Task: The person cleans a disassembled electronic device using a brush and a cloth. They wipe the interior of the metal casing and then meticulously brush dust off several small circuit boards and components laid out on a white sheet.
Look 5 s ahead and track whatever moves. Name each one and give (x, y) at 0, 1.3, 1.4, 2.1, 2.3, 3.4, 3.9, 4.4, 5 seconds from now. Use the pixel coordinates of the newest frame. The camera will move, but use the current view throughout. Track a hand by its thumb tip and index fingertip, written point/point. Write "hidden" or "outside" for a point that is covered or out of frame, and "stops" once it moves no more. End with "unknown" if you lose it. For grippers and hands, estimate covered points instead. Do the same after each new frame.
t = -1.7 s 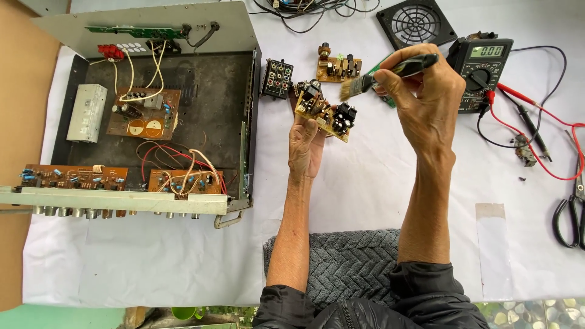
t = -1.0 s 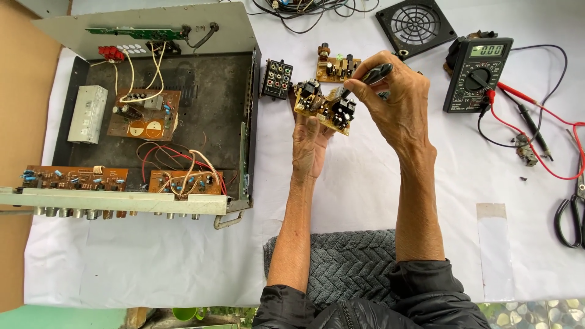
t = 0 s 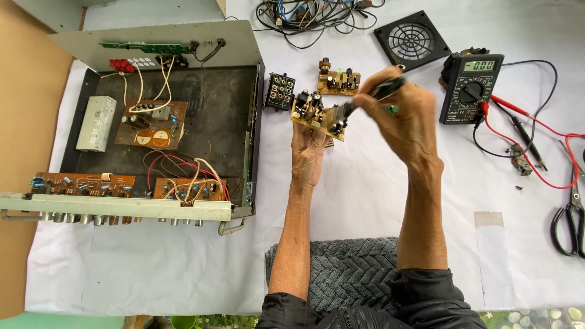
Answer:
paintbrush with black and grey handle: (363, 101) (359, 108) (366, 105) (368, 112) (386, 103) (372, 100) (365, 105) (379, 97) (373, 97)
yellow circuit board with black jacks and green underside: (320, 116) (307, 118) (307, 117) (308, 117) (310, 118) (319, 119) stops
left hand: (324, 132)/(304, 104) (299, 128)/(296, 111) (300, 128)/(295, 107) (298, 130)/(297, 113) (299, 130)/(298, 111) (313, 133)/(307, 108) stops
right hand: (354, 97)/(362, 94) (354, 101)/(357, 101) (362, 95)/(367, 96) (359, 111)/(360, 109) (378, 95)/(382, 95) (362, 84)/(378, 90) (351, 93)/(364, 99) (369, 79)/(385, 86) (366, 80)/(379, 87)

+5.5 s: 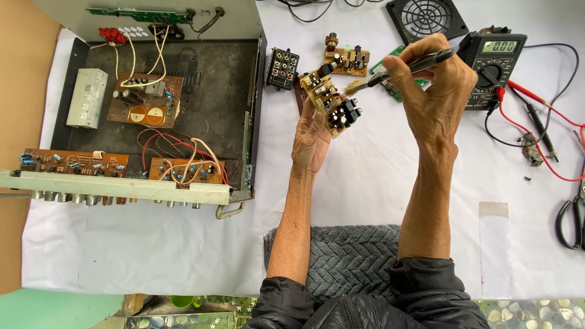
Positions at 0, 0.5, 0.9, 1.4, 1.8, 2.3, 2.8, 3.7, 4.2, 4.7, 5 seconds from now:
paintbrush with black and grey handle: (395, 72) (381, 75) (388, 72) (380, 72) (382, 69) (414, 54) (384, 63) (396, 69) (415, 60) stops
yellow circuit board with black jacks and green underside: (329, 101) (329, 100) (328, 100) (327, 99) (327, 97) (330, 100) (338, 103) (348, 109) (351, 106) stops
left hand: (320, 113)/(317, 89) (320, 113)/(318, 89) (315, 112)/(317, 90) (312, 111)/(317, 88) (313, 107)/(318, 84) (315, 110)/(320, 88) (328, 113)/(329, 89) (340, 118)/(339, 89) (342, 120)/(340, 90) stops
right hand: (385, 53)/(400, 65) (370, 63)/(379, 69) (380, 64)/(384, 64) (380, 62)/(375, 64) (375, 62)/(376, 60) (407, 47)/(408, 48) (376, 53)/(378, 60) (389, 57)/(394, 60) (416, 46)/(414, 53) (420, 44)/(416, 56) (414, 46)/(417, 54)

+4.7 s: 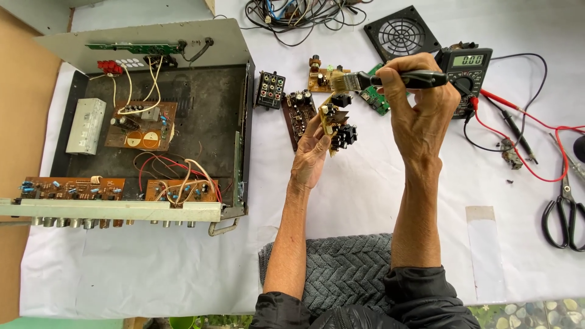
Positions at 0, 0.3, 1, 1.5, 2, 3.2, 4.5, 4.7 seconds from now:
paintbrush with black and grey handle: (386, 80) (386, 78) (373, 87) (369, 91) (345, 105) (349, 97) (361, 90) (367, 86)
yellow circuit board with black jacks and green underside: (335, 123) (337, 122) (335, 126) (331, 123) (329, 124) (323, 122) (308, 118) (306, 116)
left hand: (328, 137)/(325, 108) (329, 137)/(325, 110) (328, 134)/(325, 107) (322, 132)/(322, 107) (320, 129)/(321, 109) (308, 127)/(312, 105) (297, 129)/(301, 107) (293, 129)/(291, 106)
right hand: (385, 65)/(384, 76) (380, 67)/(384, 74) (370, 75)/(372, 80) (361, 78)/(367, 85) (333, 103)/(337, 104) (342, 95)/(341, 89) (364, 75)/(365, 86) (370, 71)/(372, 84)

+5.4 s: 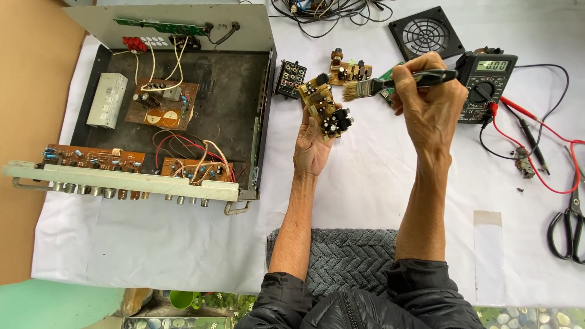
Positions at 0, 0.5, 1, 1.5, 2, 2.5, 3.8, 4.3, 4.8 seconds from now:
paintbrush with black and grey handle: (399, 82) (381, 86) (394, 88) (371, 91) (379, 93) (376, 89) (357, 91) (475, 71) (538, 71)
yellow circuit board with black jacks and green underside: (324, 108) (325, 107) (324, 108) (324, 108) (330, 111) (328, 109) (326, 107) (357, 117) (392, 133)
left hand: (313, 119)/(311, 94) (313, 120)/(310, 99) (313, 120)/(309, 97) (314, 122)/(309, 98) (322, 125)/(319, 103) (320, 123)/(318, 97) (322, 119)/(313, 96) (353, 130)/(347, 101) (380, 150)/(398, 124)
right hand: (399, 65)/(398, 78) (384, 70)/(378, 86) (390, 76)/(393, 82) (361, 78)/(373, 88) (374, 79)/(385, 86) (367, 74)/(380, 91) (343, 85)/(352, 91) (474, 51)/(476, 64) (559, 56)/(545, 72)

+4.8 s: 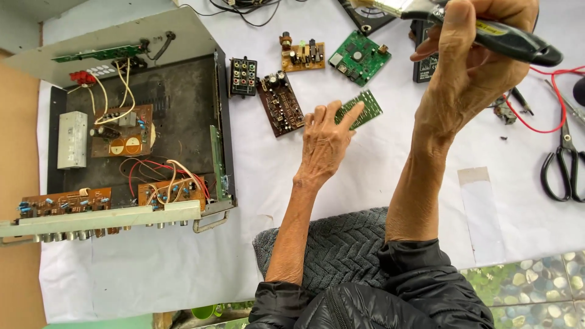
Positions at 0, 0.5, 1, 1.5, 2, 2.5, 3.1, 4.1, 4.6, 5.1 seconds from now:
paintbrush with black and grey handle: (452, 20) (402, 41) (332, 75) (346, 65) (335, 69) (318, 90) (341, 80) (335, 71) (328, 85) (345, 64)
yellow circuit board with black jacks and green underside: (356, 111) (311, 107) (303, 106) (296, 104) (289, 103) (285, 104) (281, 103) (282, 105) stops
left hand: (350, 131)/(358, 101) (303, 120)/(301, 94) (291, 122)/(290, 98) (288, 121)/(280, 104) (281, 119)/(275, 99) (275, 119)/(277, 94) (272, 119)/(268, 95) (271, 119)/(268, 95) (267, 120)/(267, 95) (276, 117)/(269, 93)
right hand: outside/(463, 18) (401, 15)/(398, 35) (315, 66)/(326, 80) (337, 49)/(340, 62) (315, 50)/(334, 68) (298, 79)/(310, 85) (325, 63)/(330, 77) (317, 52)/(326, 75) (312, 69)/(314, 83) (330, 39)/(339, 67)

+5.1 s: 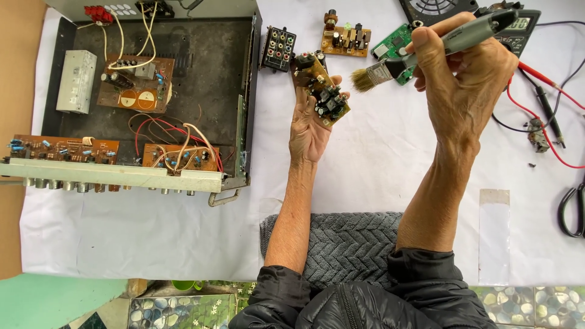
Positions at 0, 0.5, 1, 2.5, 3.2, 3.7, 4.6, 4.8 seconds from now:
paintbrush with black and grey handle: (425, 53) (402, 61) (395, 65) (370, 68) (378, 65) (409, 52) (398, 53) (390, 54)
yellow circuit board with black jacks and green underside: (321, 90) (324, 96) (324, 98) (329, 96) (336, 94) (354, 93) (351, 88) (346, 89)
left hand: (311, 98)/(307, 71) (304, 96)/(320, 78) (305, 96)/(321, 81) (317, 93)/(319, 76) (315, 91)/(324, 72) (339, 102)/(338, 67) (338, 98)/(340, 72) (333, 95)/(332, 72)
right hand: (421, 21)/(414, 56) (383, 36)/(386, 64) (378, 46)/(380, 65) (354, 51)/(362, 74) (376, 42)/(385, 50) (413, 23)/(413, 40) (390, 37)/(388, 60) (381, 47)/(385, 46)

